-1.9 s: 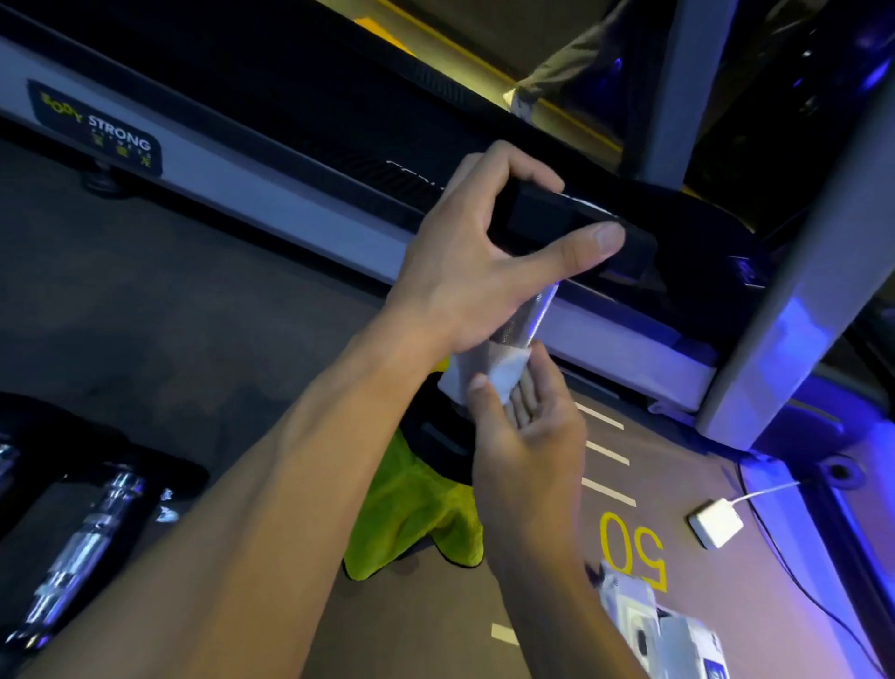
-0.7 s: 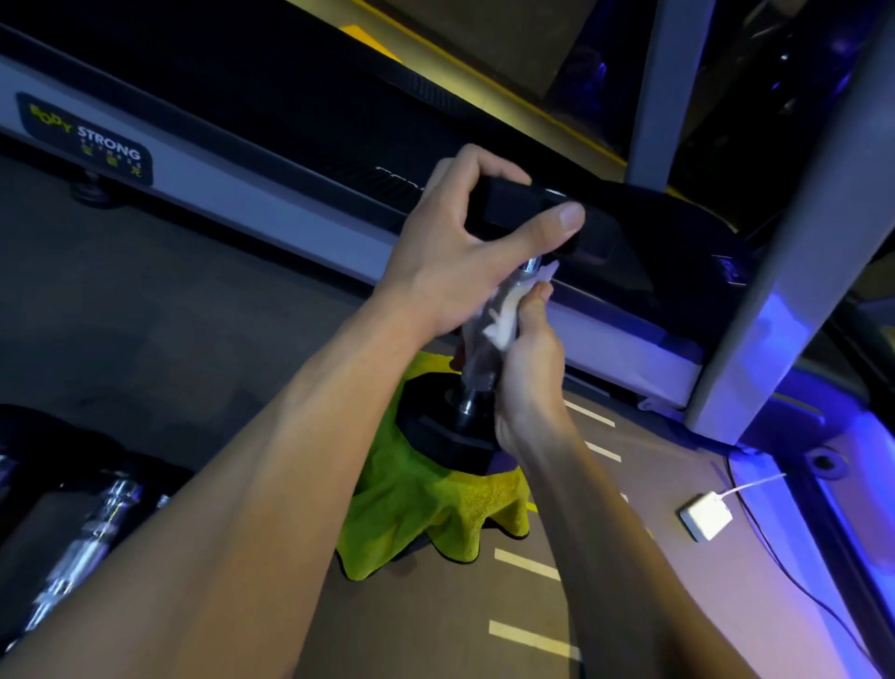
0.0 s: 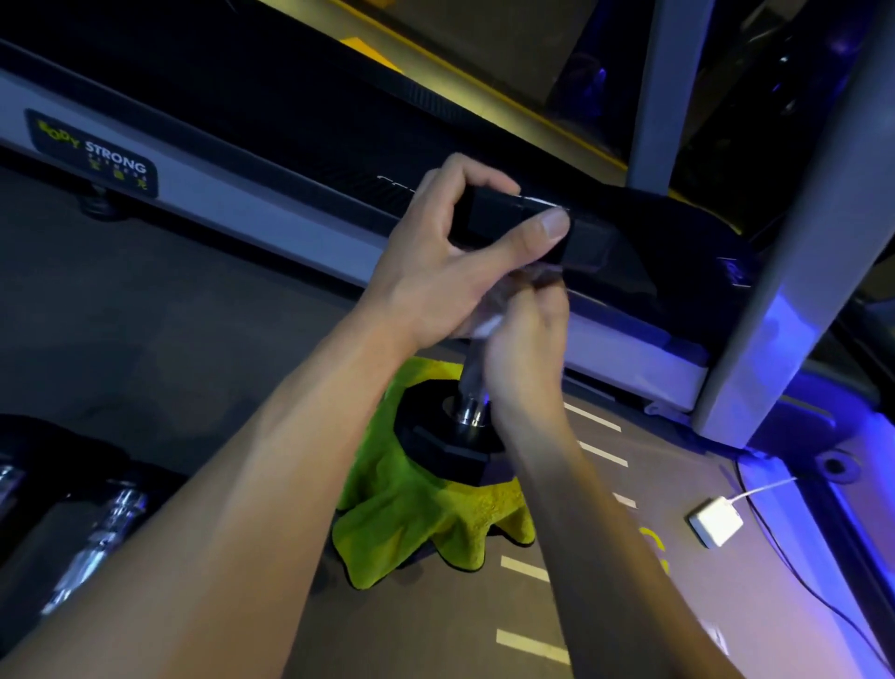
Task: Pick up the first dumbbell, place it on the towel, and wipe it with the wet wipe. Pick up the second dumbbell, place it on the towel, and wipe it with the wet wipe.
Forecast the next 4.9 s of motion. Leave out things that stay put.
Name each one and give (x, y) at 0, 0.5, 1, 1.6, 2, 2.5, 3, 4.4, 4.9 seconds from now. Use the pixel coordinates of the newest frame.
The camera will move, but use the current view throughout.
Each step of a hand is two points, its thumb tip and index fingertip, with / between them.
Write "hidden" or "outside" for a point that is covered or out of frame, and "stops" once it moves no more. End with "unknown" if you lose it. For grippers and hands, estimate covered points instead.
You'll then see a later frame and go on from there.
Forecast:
black dumbbell with straight chrome handle: (489, 333) (488, 328) (499, 332) (499, 348) (492, 338) (492, 340) (457, 391) (227, 584) (223, 591)
black dumbbell with contoured knurled handle: (92, 554) (92, 554) (92, 554) (92, 554) (92, 554) (92, 554) (92, 554) (92, 554) (85, 575)
white wet wipe: (492, 311) (500, 289) (483, 391) (480, 404) (498, 313) (494, 374) (473, 404) (244, 588) (236, 620)
left hand: (561, 218)/(520, 194) (552, 206)/(513, 187) (564, 220)/(524, 199) (573, 240)/(534, 209) (558, 226)/(517, 196) (508, 336)/(476, 291) (478, 358)/(465, 378) (226, 566)/(224, 581) (134, 505)/(125, 524)
right hand: (514, 272)/(497, 256) (500, 267)/(484, 264) (456, 403)/(459, 391) (451, 408)/(463, 398) (497, 272)/(486, 296) (471, 367)/(456, 355) (440, 418)/(435, 423) (252, 585)/(249, 542) (257, 617)/(232, 580)

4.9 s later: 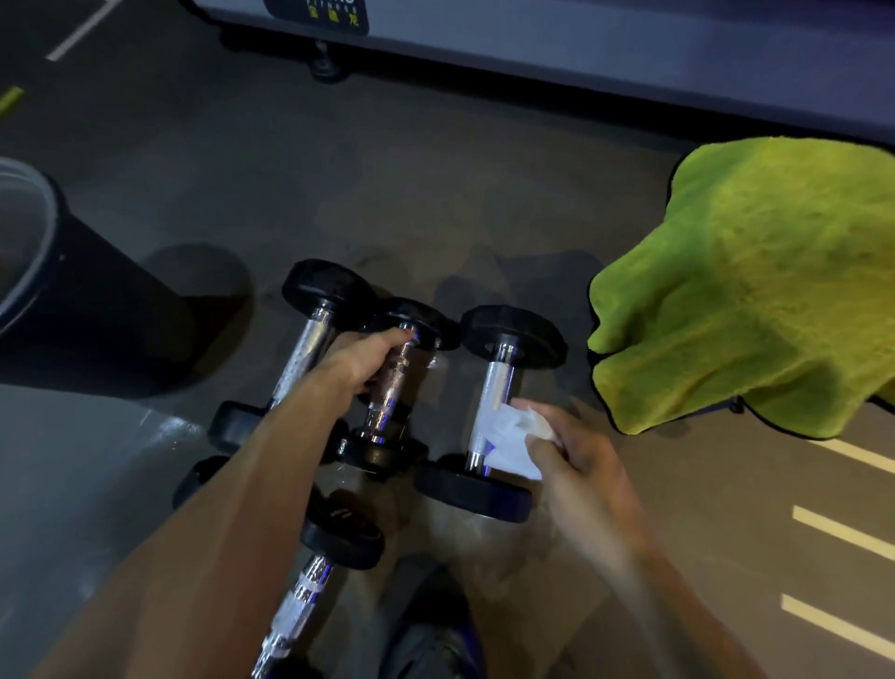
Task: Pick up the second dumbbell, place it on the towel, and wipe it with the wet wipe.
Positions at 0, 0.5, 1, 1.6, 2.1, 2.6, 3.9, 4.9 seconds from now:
black dumbbell with contoured knurled handle: (392, 385) (393, 374) outside outside outside outside outside outside
white wet wipe: (516, 440) (525, 425) outside outside outside outside outside outside
left hand: (411, 335)/(408, 350) (409, 314)/(415, 325) outside outside outside outside outside outside
right hand: (535, 441)/(508, 405) (548, 425)/(510, 391) outside outside outside outside/(883, 282) outside outside

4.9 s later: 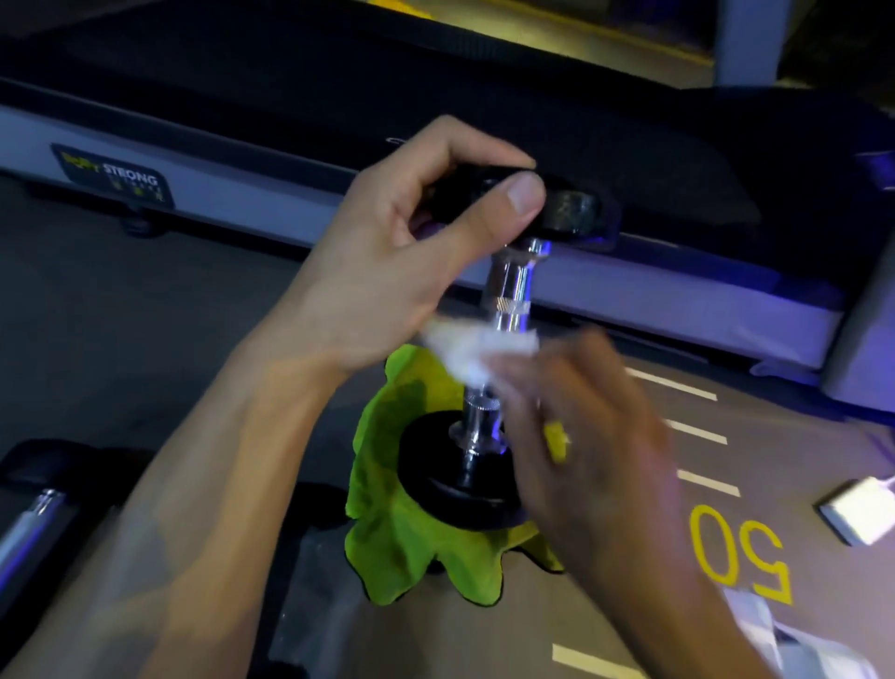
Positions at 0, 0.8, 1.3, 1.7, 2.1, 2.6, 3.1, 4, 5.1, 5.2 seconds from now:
black dumbbell with contoured knurled handle: (498, 350) (489, 349) (491, 343) (494, 346) (489, 347) (486, 351) (496, 354) (498, 357) (473, 376) (469, 381)
white wet wipe: (478, 349) (499, 287) (490, 264) (493, 297) (483, 295) (476, 292) (479, 360) (528, 268) (471, 461) (488, 461)
left hand: (521, 193)/(525, 180) (507, 184)/(516, 177) (500, 175)/(508, 172) (517, 189)/(520, 183) (505, 186)/(508, 179) (493, 189)/(502, 182) (515, 195)/(519, 188) (515, 189)/(526, 181) (561, 252)/(440, 215) (546, 260)/(434, 217)
right hand: (511, 378)/(492, 363) (510, 375)/(512, 303) (489, 341)/(515, 258) (497, 368)/(510, 286) (493, 381)/(512, 287) (446, 356)/(470, 271) (504, 391)/(491, 351) (516, 360)/(513, 261) (506, 492)/(462, 485) (544, 474)/(490, 477)

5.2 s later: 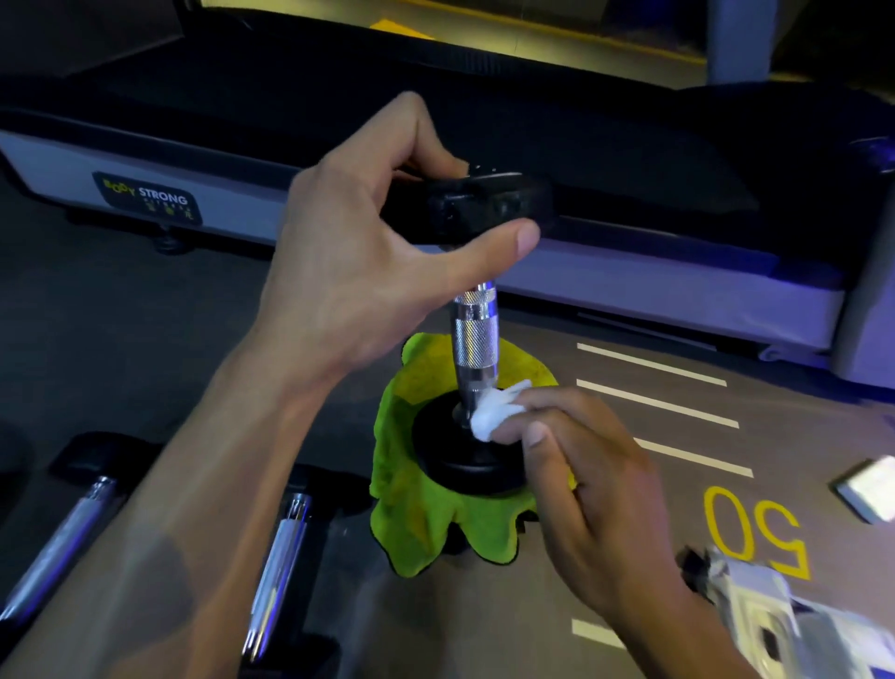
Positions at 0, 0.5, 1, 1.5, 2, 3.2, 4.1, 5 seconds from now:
white wet wipe: (496, 410) (531, 397) (467, 353) (465, 369) (469, 253) (523, 255) (480, 352) (507, 396)
left hand: (533, 224)/(441, 199) (521, 232)/(457, 186) (518, 223)/(462, 176) (500, 171)/(456, 180) (458, 139)/(448, 190) (453, 148)/(442, 191) (533, 168)/(465, 187) (521, 177)/(471, 181)
right hand: (545, 416)/(498, 426) (574, 426)/(524, 414) (494, 410)/(461, 386) (489, 409)/(459, 388) (495, 314)/(472, 265) (518, 302)/(502, 256) (486, 424)/(466, 385) (499, 438)/(471, 429)

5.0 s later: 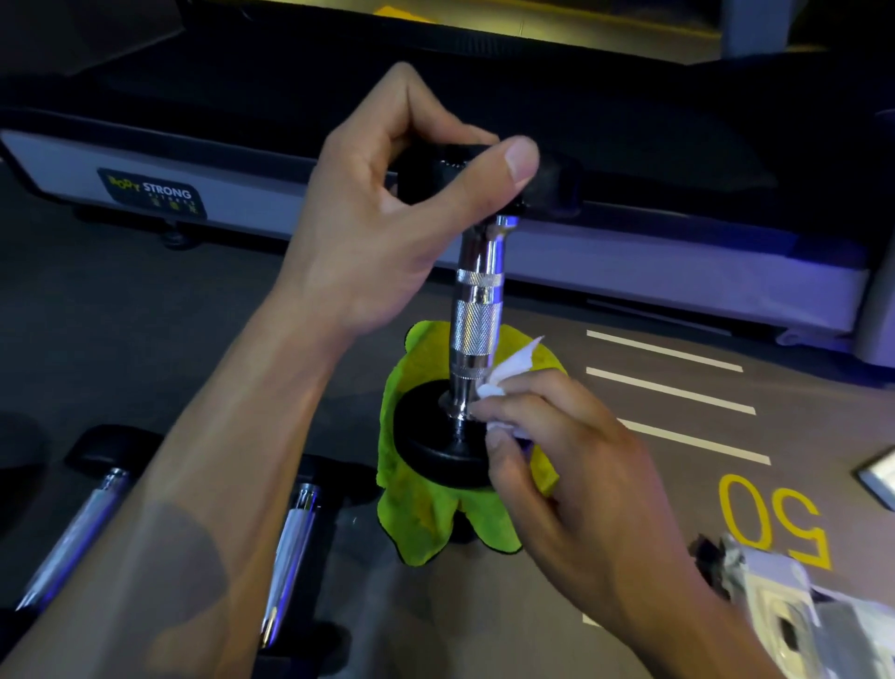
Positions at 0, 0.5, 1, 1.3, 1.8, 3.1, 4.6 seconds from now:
black dumbbell with contoured knurled handle: (477, 319) (473, 320) (464, 318) (454, 315) (443, 313) (465, 322) (442, 326)
white wet wipe: (509, 381) (509, 398) (475, 350) (455, 382) (450, 344) (480, 265) (440, 356)
left hand: (517, 147)/(465, 153) (509, 151)/(470, 148) (494, 146)/(465, 150) (469, 141)/(442, 148) (440, 140)/(418, 151) (509, 154)/(474, 157) (469, 161)/(420, 149)
right hand: (501, 424)/(472, 416) (509, 420)/(504, 415) (466, 343)/(464, 346) (439, 385)/(438, 383) (427, 334)/(435, 340) (508, 348)/(516, 244) (441, 364)/(436, 352)

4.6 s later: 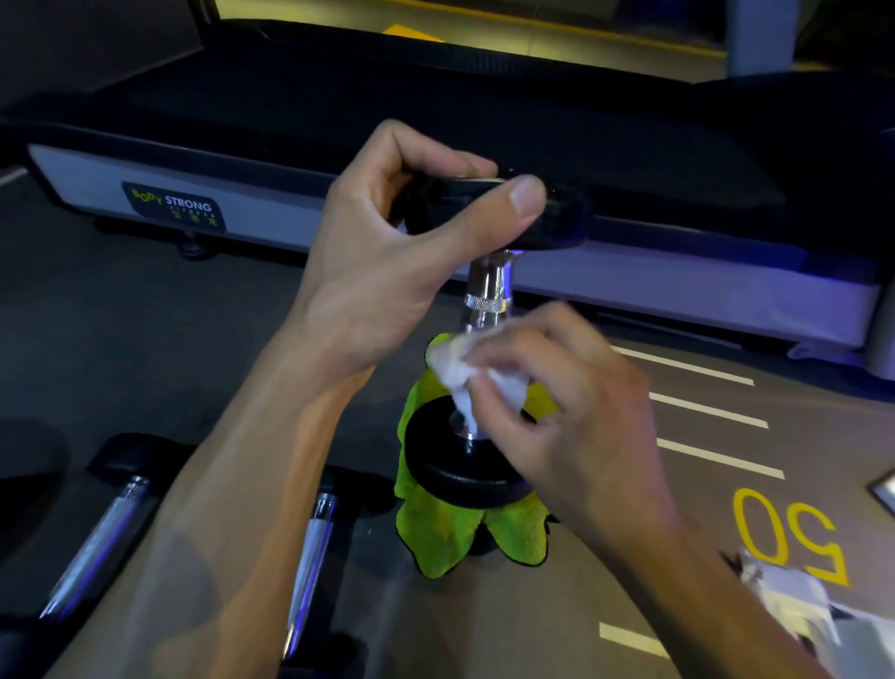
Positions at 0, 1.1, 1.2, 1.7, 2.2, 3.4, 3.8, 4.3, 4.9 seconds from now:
black dumbbell with contoured knurled handle: (484, 343) (468, 353) (470, 356) (479, 358) (477, 356) (512, 367) (514, 374) (513, 369) (508, 350)
white wet wipe: (475, 371) (555, 365) (561, 354) (513, 358) (490, 402) (488, 479) (533, 461) (509, 396) (493, 373)
left hand: (517, 189)/(466, 176) (467, 207)/(427, 186) (473, 209)/(429, 187) (500, 215)/(450, 187) (500, 207)/(449, 186) (616, 216)/(508, 194) (616, 245)/(509, 208) (589, 230)/(504, 192) (592, 199)/(496, 183)
right hand: (476, 378)/(473, 367) (562, 349)/(553, 349) (565, 315)/(557, 333) (549, 296)/(518, 340) (506, 346)/(481, 378) (460, 429)/(489, 360) (543, 399)/(525, 376) (533, 270)/(452, 346) (497, 360)/(497, 312)

